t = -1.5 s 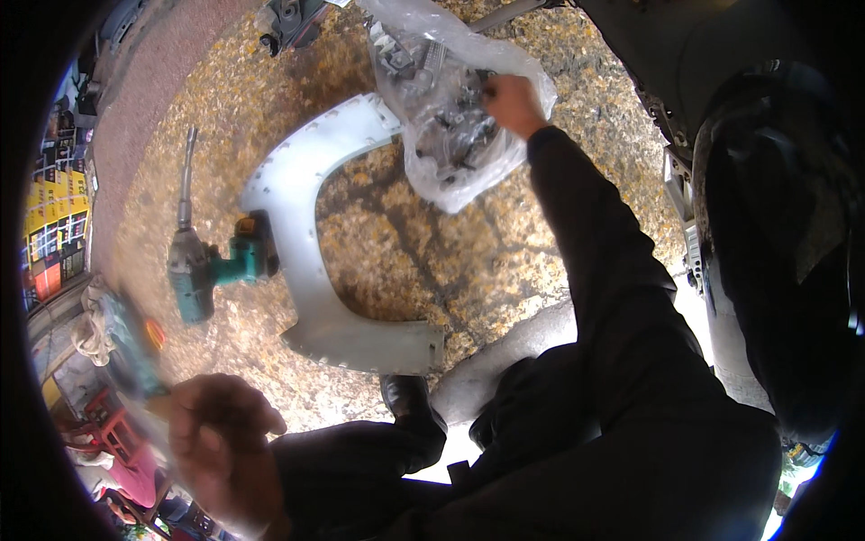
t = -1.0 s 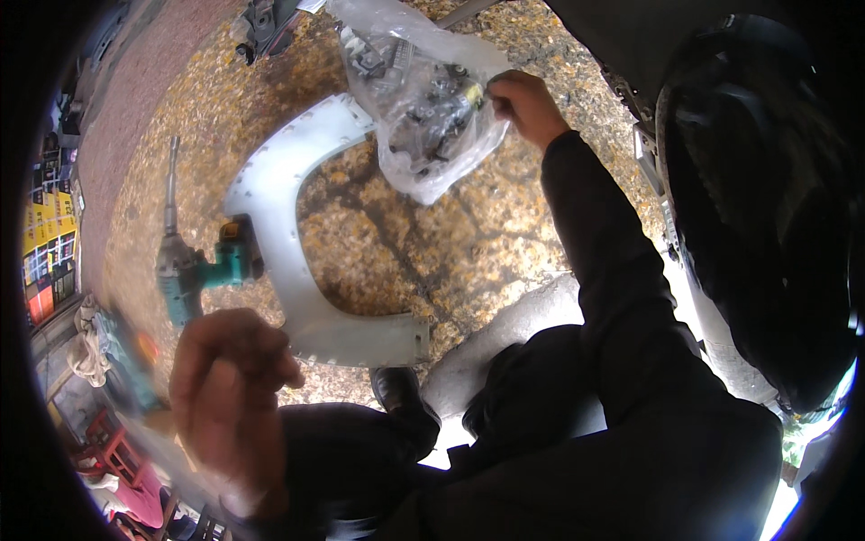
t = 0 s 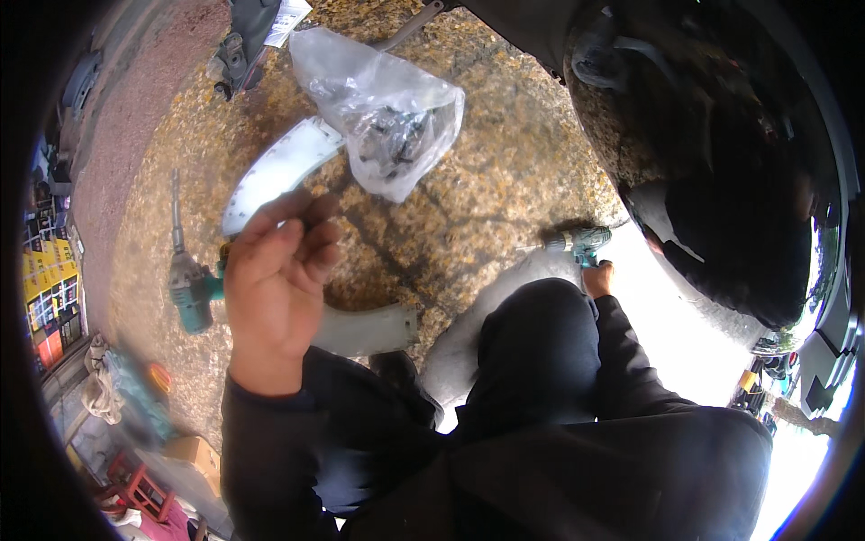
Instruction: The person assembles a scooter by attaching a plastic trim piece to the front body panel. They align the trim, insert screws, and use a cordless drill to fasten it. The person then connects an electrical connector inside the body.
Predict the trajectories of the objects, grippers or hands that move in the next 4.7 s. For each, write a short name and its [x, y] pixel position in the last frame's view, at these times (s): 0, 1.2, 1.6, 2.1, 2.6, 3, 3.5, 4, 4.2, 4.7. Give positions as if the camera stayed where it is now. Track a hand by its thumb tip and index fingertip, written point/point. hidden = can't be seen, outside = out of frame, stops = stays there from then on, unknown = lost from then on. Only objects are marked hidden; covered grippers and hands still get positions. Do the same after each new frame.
teal cordless drill with screwdriver bit: [581, 241] [642, 476] hidden hidden [834, 194] [823, 188] [818, 182] [780, 132] [765, 96] [756, 71]
small metal screws: hidden hidden hidden hidden hidden hidden hidden outside outside [653, 11]
left hand: [289, 222]/[303, 194] outside unknown
right hand: [586, 264]/[596, 258] [629, 521]/[642, 482] unknown

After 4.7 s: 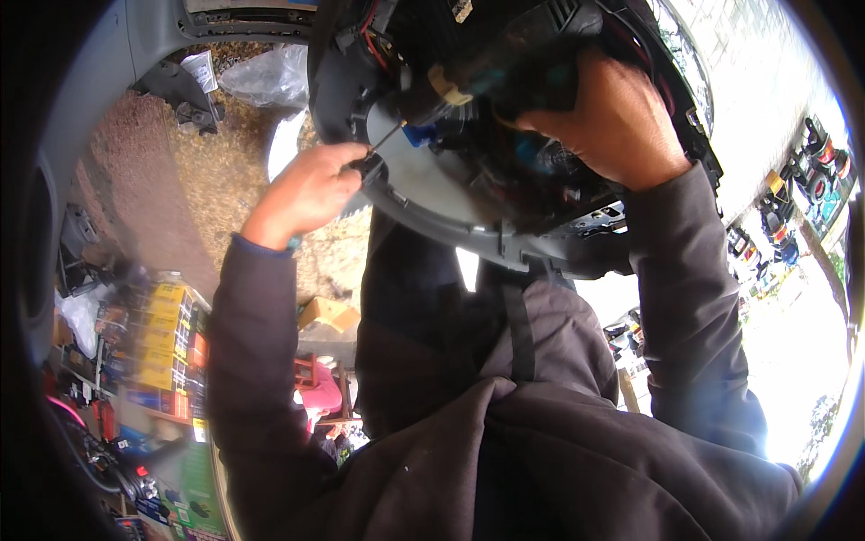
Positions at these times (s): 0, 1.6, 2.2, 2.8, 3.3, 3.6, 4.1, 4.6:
teal cordless drill with screwdriver bit: [507, 57] [442, 37] [446, 50] [584, 157] [604, 213] [595, 216] [599, 276] [672, 218]
left hand: [351, 176]/[362, 150] [377, 181]/[378, 172] [345, 206]/[349, 195] [381, 234]/[385, 209] [378, 224]/[378, 198] [385, 211]/[388, 189] [423, 203]/[429, 187] [484, 188]/[490, 184]
right hand: [535, 114]/[569, 78] [501, 61]/outside [509, 91]/[525, 57] [578, 246]/[631, 189] [587, 275]/[636, 224] [580, 272]/[624, 235] [582, 311]/[608, 280] [651, 284]/[678, 258]

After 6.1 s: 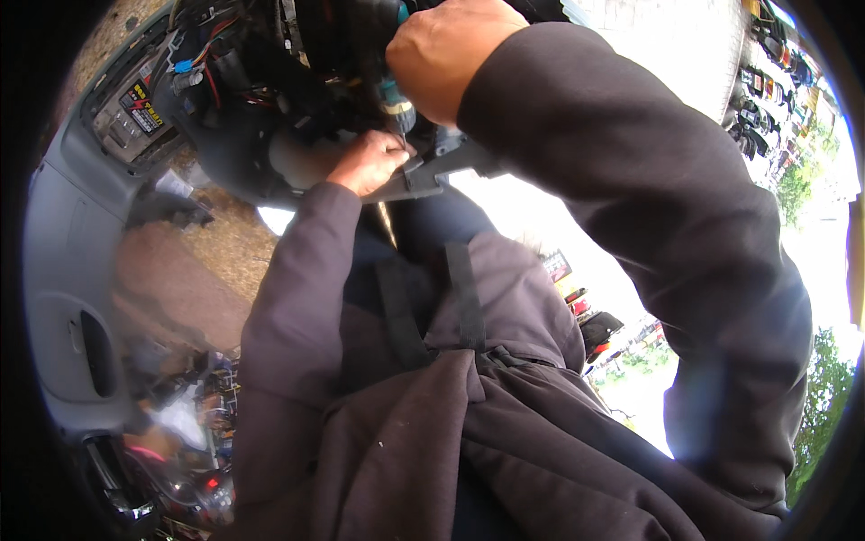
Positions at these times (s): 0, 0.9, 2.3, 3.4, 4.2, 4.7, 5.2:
teal cordless drill with screwdriver bit: [384, 61] [383, 68] [365, 65] [607, 147] [469, 142] [418, 120] hidden
left hand: [405, 152]/[408, 152] [401, 151]/[409, 149] [392, 196]/[378, 165] [398, 179]/[388, 172] [376, 168]/[381, 163] [381, 174]/[390, 168] [378, 170]/[382, 156]
right hand: [430, 83]/[424, 75] [429, 66]/[447, 68] [440, 71]/[434, 56] [611, 205]/[615, 175] [471, 161]/[475, 156] [415, 133]/[425, 132] [433, 163]/[447, 160]

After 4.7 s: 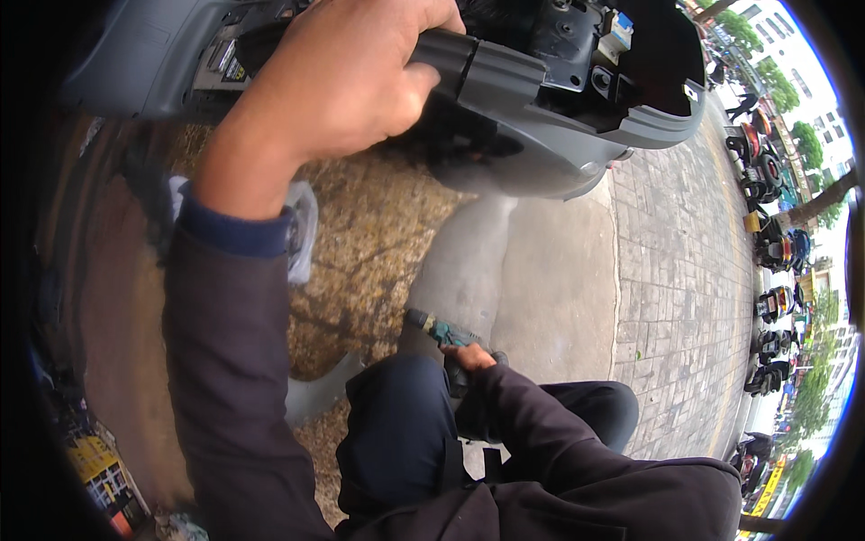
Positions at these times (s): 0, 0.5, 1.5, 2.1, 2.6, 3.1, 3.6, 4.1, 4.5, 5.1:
left hand: [418, 74]/[446, 48] [416, 72]/[441, 47] [437, 75]/[457, 50] [485, 87]/[474, 55] [224, 6]/[258, 30] [239, 3]/[277, 15] [263, 31]/[272, 33] [259, 12]/[267, 19] [253, 7]/[262, 5] [256, 14]/[274, 4]
right hand: [440, 349]/[451, 358] [509, 170]/[547, 115] [492, 97]/[528, 73] [552, 261]/[568, 231] [529, 322]/[540, 303] [272, 62]/[281, 43] [279, 51]/[297, 41] [279, 56]/[301, 39] [279, 56]/[303, 39] [276, 64]/[295, 46]

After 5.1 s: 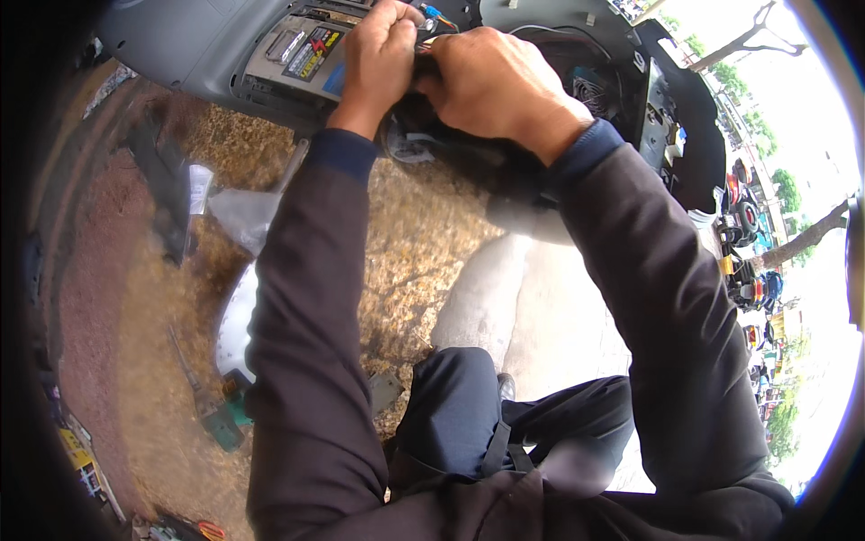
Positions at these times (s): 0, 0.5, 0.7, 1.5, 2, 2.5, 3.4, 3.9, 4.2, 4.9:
left hand: [400, 23]/[414, 20] [442, 24]/[439, 55] [437, 25]/[432, 57] [433, 33]/[422, 60] [365, 70]/[368, 57] [367, 388]/[362, 389] [606, 175]/[588, 153] [607, 183]/[591, 190] [609, 177]/[587, 190] [448, 156]/[413, 164]
right hand: [433, 90]/[447, 78] [473, 113]/[484, 89] [465, 114]/[475, 85] [460, 396]/[465, 397] [479, 346]/[481, 347] [490, 361]/[491, 362] [577, 337]/[575, 327] [640, 439]/[638, 438] [685, 389]/[682, 391] [707, 293]/[705, 299]

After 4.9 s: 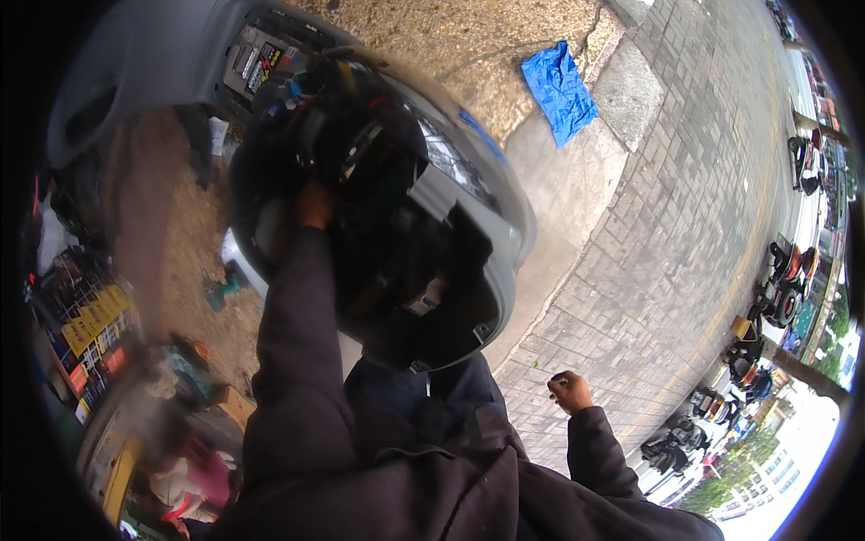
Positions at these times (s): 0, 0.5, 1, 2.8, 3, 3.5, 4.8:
dark gray curved plastic trim piece: [322, 169] [283, 209] [278, 254] [350, 176] [341, 172] [361, 175] [332, 126]
left hand: [342, 184]/[323, 180] [320, 234]/[285, 226] [343, 282]/[296, 292] [396, 224]/[371, 222] [385, 211]/[363, 213] [372, 212]/[349, 204] [338, 152]/[345, 153]
right hand: [548, 383]/[551, 384] [577, 292]/[580, 293] [615, 193]/[618, 192] outside outside [333, 149]/[327, 172] [315, 116]/[318, 122]

